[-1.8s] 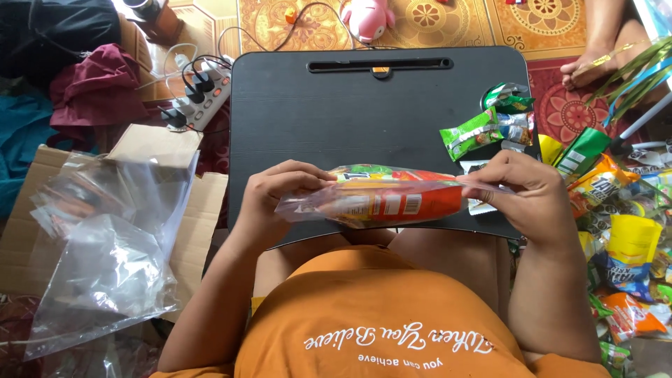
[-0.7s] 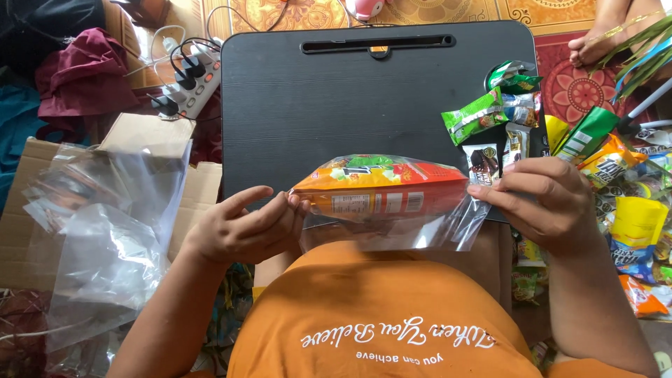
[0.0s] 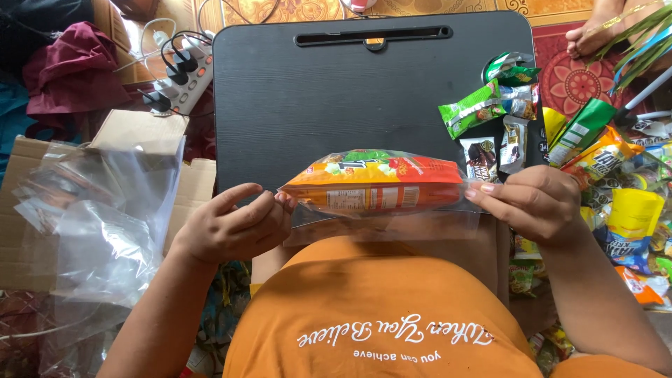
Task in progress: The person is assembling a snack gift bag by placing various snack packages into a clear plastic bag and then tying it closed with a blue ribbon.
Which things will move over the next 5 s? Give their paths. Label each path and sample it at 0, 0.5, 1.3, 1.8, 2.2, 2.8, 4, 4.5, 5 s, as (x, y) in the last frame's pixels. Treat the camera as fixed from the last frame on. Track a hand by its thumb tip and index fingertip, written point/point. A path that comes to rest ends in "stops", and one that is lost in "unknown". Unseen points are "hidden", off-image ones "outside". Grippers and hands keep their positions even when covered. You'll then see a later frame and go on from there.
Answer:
left hand: (284, 201)/(291, 204) (283, 197)/(291, 198) (287, 184)/(279, 187) (290, 185)/(282, 186) (290, 186)/(279, 187) (285, 182)/(282, 161) (273, 187)/(283, 182) (267, 185)/(285, 179) (272, 178)/(279, 173)
right hand: (477, 180)/(469, 191) (475, 180)/(471, 187) (476, 179)/(483, 171) (474, 186)/(491, 183) (474, 187)/(485, 157) (482, 183)/(482, 171) (470, 186)/(464, 177) (476, 183)/(459, 181) (466, 181)/(464, 174)

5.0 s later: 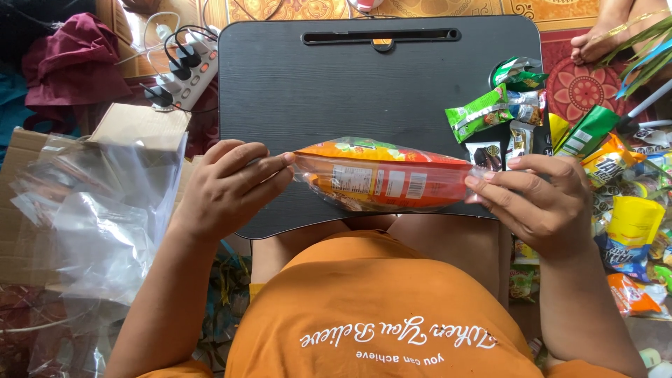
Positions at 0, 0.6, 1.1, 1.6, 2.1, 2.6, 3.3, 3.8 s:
left hand: (281, 173)/(289, 169) (289, 169)/(282, 170) (291, 165)/(278, 175) (295, 165)/(278, 158) (296, 171)/(320, 154) (321, 177)/(326, 156) (353, 171)/(366, 152) (370, 189)/(383, 159)
right hand: (475, 183)/(474, 176) (477, 185)/(478, 177) (479, 180)/(485, 175) (480, 182)/(501, 149) (472, 187)/(454, 181) (473, 188)/(452, 180) (468, 191)/(450, 184) (477, 197)/(454, 175)

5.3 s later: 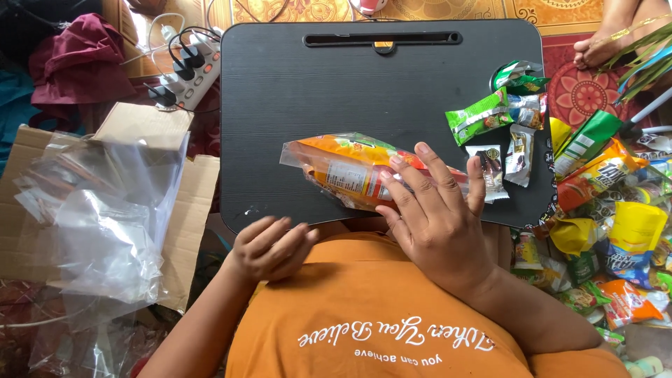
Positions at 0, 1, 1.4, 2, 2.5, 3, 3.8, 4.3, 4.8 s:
blue ribbon: hidden hidden hidden hidden hidden hidden (395, 211) (388, 217) (406, 229)
left hand: (312, 231)/(313, 233) (240, 260)/(233, 236) (240, 231)/(235, 234) (245, 236)/(240, 248) (242, 253)/(242, 257) (272, 275)/(271, 273) (384, 222)/(381, 224) (366, 214)/(386, 194) (363, 206)/(380, 184)
right hand: (382, 206)/(388, 175) (383, 207)/(391, 179) (381, 209)/(387, 180) (384, 207)/(386, 177) (385, 208)/(389, 179) (388, 207)/(389, 178) (396, 210)/(396, 191) (404, 206)/(399, 194) (430, 223)/(437, 203)

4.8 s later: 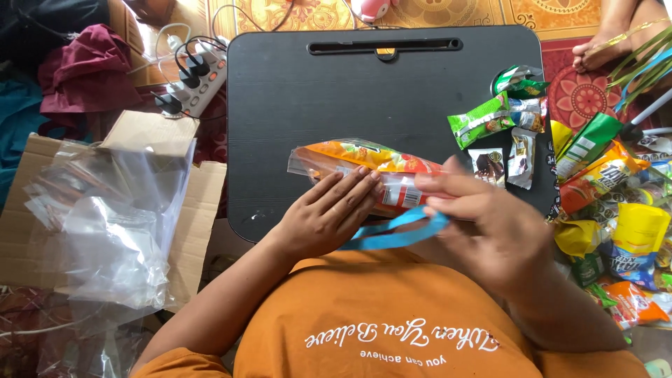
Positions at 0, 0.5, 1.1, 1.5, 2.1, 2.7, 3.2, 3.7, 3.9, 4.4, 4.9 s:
clear plastic bag filled with snacks: (380, 176) (385, 183) (388, 180) (387, 181) (387, 180) (378, 172) (352, 138) (342, 126) (337, 119) (349, 116) (354, 118)
blue ribbon: (404, 228) (511, 252) (397, 169) (392, 132) (382, 137) (372, 151) (328, 149) (316, 152) (314, 149) (350, 157) (352, 160)
left hand: (363, 207)/(379, 185) (366, 207)/(376, 187) (369, 209)/(383, 189) (369, 218)/(386, 192) (372, 218)/(383, 188) (360, 198)/(373, 174) (354, 180)/(326, 135) (353, 166)/(305, 125) (350, 159)/(299, 121) (364, 156)/(332, 120) (362, 157)/(339, 125)
right hand: (428, 222)/(434, 203) (534, 189)/(490, 186) (418, 159)/(415, 153) (403, 106)/(409, 93) (380, 100)/(387, 100) (371, 131)/(373, 134) (390, 138)/(395, 139) (386, 150)/(393, 130) (387, 158)/(392, 148) (386, 211)/(388, 192) (392, 192)/(380, 187)

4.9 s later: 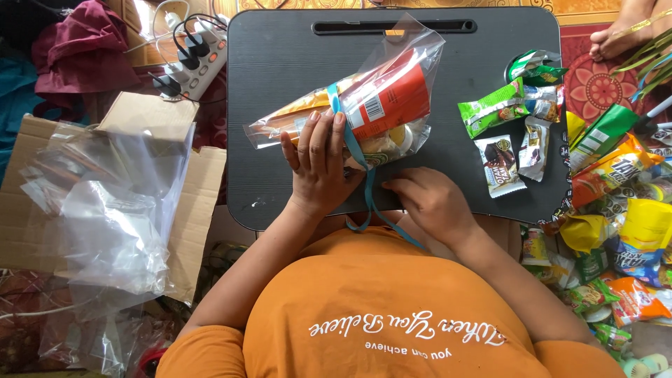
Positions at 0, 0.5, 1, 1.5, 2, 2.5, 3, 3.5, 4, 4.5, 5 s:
clear plastic bag filled with snacks: (360, 110) (361, 113) (364, 115) (367, 124) (370, 126) (386, 135) (392, 141) stops
blue ribbon: (357, 153) (358, 156) (360, 156) (359, 148) (366, 152) (386, 153) (390, 150) (394, 169) (393, 175) (400, 176) (400, 182)
left hand: (367, 151)/(344, 117) (366, 153)/(345, 119) (370, 159)/(351, 124) (364, 171)/(358, 139) (360, 175)/(362, 140) (367, 189)/(381, 158) (396, 200)/(417, 186) (393, 171)/(403, 160) (399, 175)/(401, 177) (407, 196)/(400, 181) (409, 207)/(408, 169)
right hand: (398, 187)/(385, 182) (377, 194)/(370, 187) (372, 193)/(362, 174) (372, 176)/(361, 178) (370, 161)/(364, 161) (387, 173)/(383, 175) (407, 175)/(403, 171) (401, 174)/(407, 174) (405, 183)/(408, 184) (411, 206)/(408, 199) (411, 210)/(410, 194)

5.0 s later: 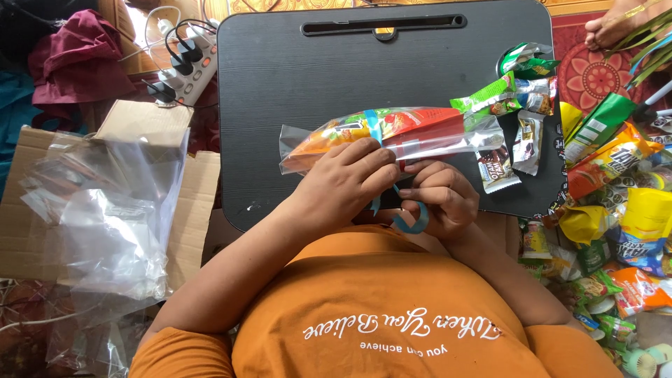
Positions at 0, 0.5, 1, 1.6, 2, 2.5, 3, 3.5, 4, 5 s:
clear plastic bag filled with snacks: (383, 139) (385, 139) (384, 139) (382, 139) (380, 141) (377, 143) (377, 144) (381, 155) (381, 164) (378, 164)
blue ribbon: (390, 178) (381, 185) (377, 153) (375, 159) (375, 161) (371, 160) (373, 164) (375, 174) (373, 181) (375, 192)
left hand: (400, 203)/(397, 166) (388, 189)/(385, 171) (394, 186)/(388, 183) (383, 208)/(390, 198) (379, 205)/(389, 200) (376, 206)/(386, 202) (382, 210)/(383, 201) (386, 202)/(381, 207) (376, 227)/(377, 224) (375, 213)/(368, 217)
right hand: (402, 206)/(401, 191) (388, 204)/(386, 197) (406, 187)/(402, 188) (390, 171)/(393, 172) (389, 169)/(387, 172) (394, 194)/(397, 191) (405, 200)/(404, 208) (387, 212)/(394, 199) (403, 223)/(409, 218) (459, 200)/(470, 181)

